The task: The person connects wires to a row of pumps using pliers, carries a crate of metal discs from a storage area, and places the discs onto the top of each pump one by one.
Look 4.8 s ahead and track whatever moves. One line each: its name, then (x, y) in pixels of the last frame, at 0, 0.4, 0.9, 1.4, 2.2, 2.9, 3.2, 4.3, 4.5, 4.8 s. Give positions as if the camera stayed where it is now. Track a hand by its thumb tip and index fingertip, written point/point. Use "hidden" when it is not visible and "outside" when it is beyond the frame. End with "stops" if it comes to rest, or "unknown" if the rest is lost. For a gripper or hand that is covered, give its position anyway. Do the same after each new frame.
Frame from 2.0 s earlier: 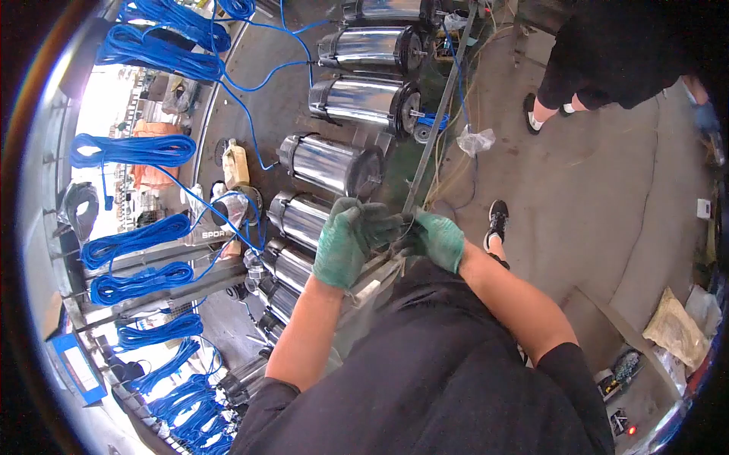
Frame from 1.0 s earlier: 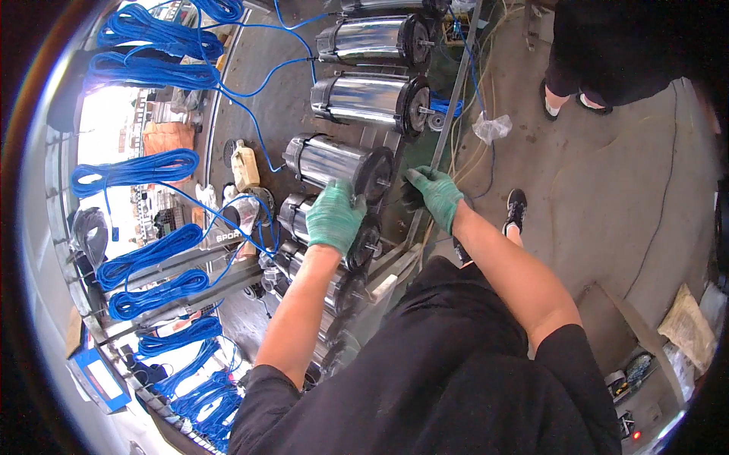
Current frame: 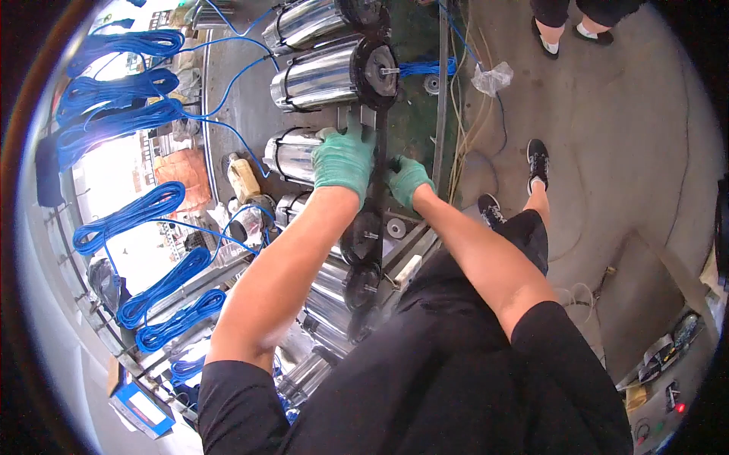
bunch of black rubber rings: (393, 168) (392, 152) (393, 185) (411, 188) (448, 84) (423, 70) (420, 67) (415, 79) stops
left hand: (354, 181)/(367, 131) (355, 161)/(368, 134) (357, 177)/(370, 134) (400, 157)/(393, 159) (364, 91)/(352, 87) (368, 94)/(362, 61) (366, 96)/(364, 62) (367, 88)/(366, 47) (364, 107)/(365, 52) (371, 112)/(374, 45)
right hand: (383, 172)/(384, 165) (380, 154)/(382, 150) (379, 189)/(384, 182) (405, 195)/(409, 183) (439, 72)/(435, 66) (411, 59)/(411, 60) (411, 59)/(410, 58) (404, 78)/(404, 73) (398, 78)/(398, 74) (403, 70)/(401, 68)

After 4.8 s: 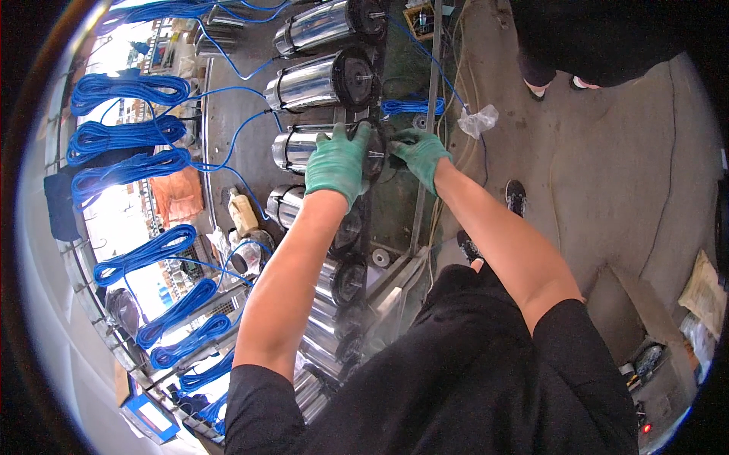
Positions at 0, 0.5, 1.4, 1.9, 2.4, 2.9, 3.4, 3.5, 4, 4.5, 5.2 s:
bunch of black rubber rings: (399, 151) (393, 168) (389, 150) (377, 192) (403, 212) (565, 334) (543, 367) (544, 369) (551, 379) (592, 395) hidden
left hand: (359, 187)/(364, 123) (354, 167)/(368, 124) (347, 173)/(362, 129) (347, 172)/(362, 127) (345, 176)/(358, 131) (331, 264)/(327, 246) (398, 313)/(402, 295) (401, 314)/(404, 297) (412, 314)/(412, 306) (416, 300)/(419, 288) (399, 308)/(400, 299)
right hand: (388, 142)/(388, 136) (386, 165)/(385, 157) (381, 139)/(381, 139) (378, 167)/(371, 166) (394, 197)/(392, 194) (583, 310)/(572, 310) (549, 360)/(550, 354) (553, 360)/(552, 354) (555, 375)/(554, 371) (594, 393)/(597, 389) (629, 368)/(630, 363)

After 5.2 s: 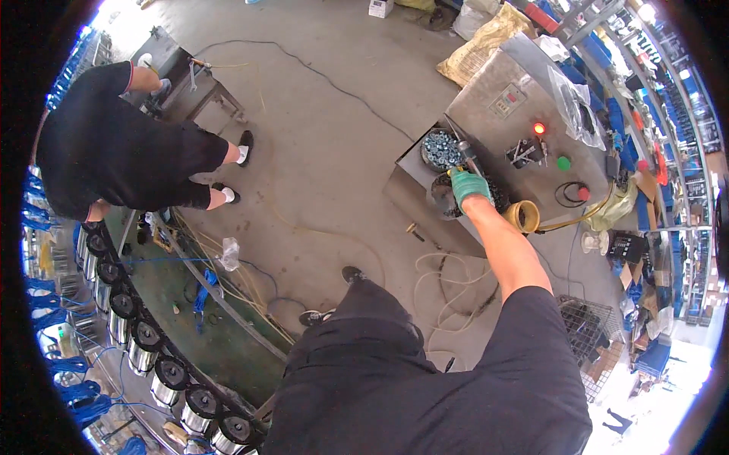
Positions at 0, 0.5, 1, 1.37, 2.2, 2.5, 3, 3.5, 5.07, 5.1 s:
yellow-handled pliers: (456, 172) (432, 160) (250, 383) (271, 420) (314, 445) (307, 428) (291, 412) (289, 410) (286, 445) (286, 448)
left hand: (274, 397)/(270, 391) (263, 384)/(260, 379) (234, 386)/(237, 369) (255, 422)/(259, 415) outside outside outside/(262, 454) outside/(264, 454) stops
right hand: (456, 177)/(454, 176) (442, 166)/(443, 163) (272, 368)/(270, 364) (283, 407)/(272, 409) (323, 442)/(328, 437) (317, 429)/(322, 422) (301, 417)/(304, 407) (297, 413)/(301, 406) (281, 440)/(288, 441) (278, 441)/(285, 444)

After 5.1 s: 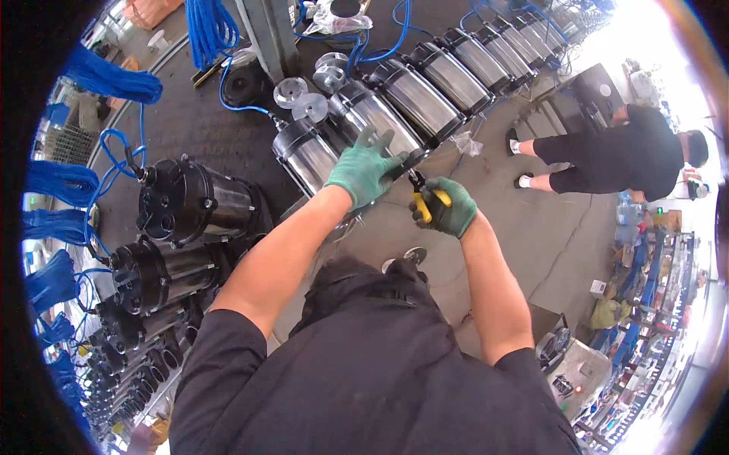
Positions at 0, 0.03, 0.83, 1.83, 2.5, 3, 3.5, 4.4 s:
yellow-handled pliers: (420, 195) (421, 196) (418, 212) (422, 171) (426, 159) (429, 155) (456, 166) (459, 159)
left hand: (387, 182)/(405, 157) (388, 182)/(406, 158) (388, 184)/(407, 155) (428, 149)/(444, 118) (431, 151)/(451, 121) (441, 150)/(448, 124) (440, 145)/(458, 120) (439, 146)/(457, 120)
right hand: (422, 189)/(414, 196) (429, 187)/(419, 194) (419, 206)/(409, 215) (419, 179)/(414, 179) (418, 171)/(417, 172) (419, 184)/(416, 174) (451, 160)/(448, 166) (461, 149)/(454, 158)

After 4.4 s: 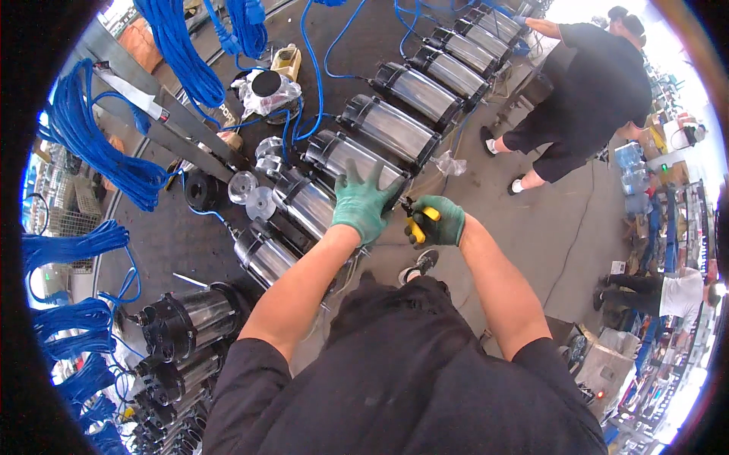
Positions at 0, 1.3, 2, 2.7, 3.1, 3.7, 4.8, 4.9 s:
yellow-handled pliers: (415, 218) (427, 191) (426, 194) (422, 190) (456, 176) (444, 161) (452, 155) (451, 157)
left hand: (388, 214)/(401, 180) (418, 178)/(426, 147) (417, 178)/(427, 150) (413, 178)/(424, 149) (431, 157)/(433, 122) (438, 134)/(445, 106) stops
right hand: (415, 206)/(410, 218) (419, 196)/(424, 204) (415, 196)/(419, 196) (413, 192)/(418, 200) (447, 181)/(449, 187) (439, 161)/(439, 166) (449, 146)/(445, 157) (448, 147)/(444, 158)

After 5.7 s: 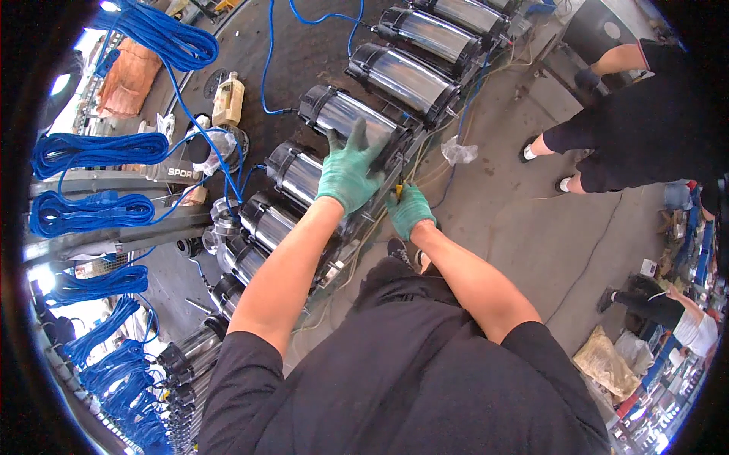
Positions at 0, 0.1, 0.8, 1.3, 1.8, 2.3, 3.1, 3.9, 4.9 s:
yellow-handled pliers: (399, 189) (396, 189) (456, 155) (441, 146) (438, 144) (438, 144) (438, 151) (468, 99) (499, 116)
left hand: (379, 173)/(387, 135) (377, 173)/(384, 135) (415, 135)/(420, 92) (423, 129)/(435, 95) (424, 130)/(436, 94) (428, 131)/(436, 94) (427, 131)/(437, 94) (457, 72)/(456, 41) (351, 106)/(351, 92)
right hand: (386, 195)/(395, 193) (384, 195)/(394, 193) (441, 162)/(441, 169) (434, 148)/(441, 152) (427, 148)/(432, 149) (427, 148)/(431, 152) (428, 159)/(435, 154) (463, 100)/(463, 112) (496, 111)/(489, 120)

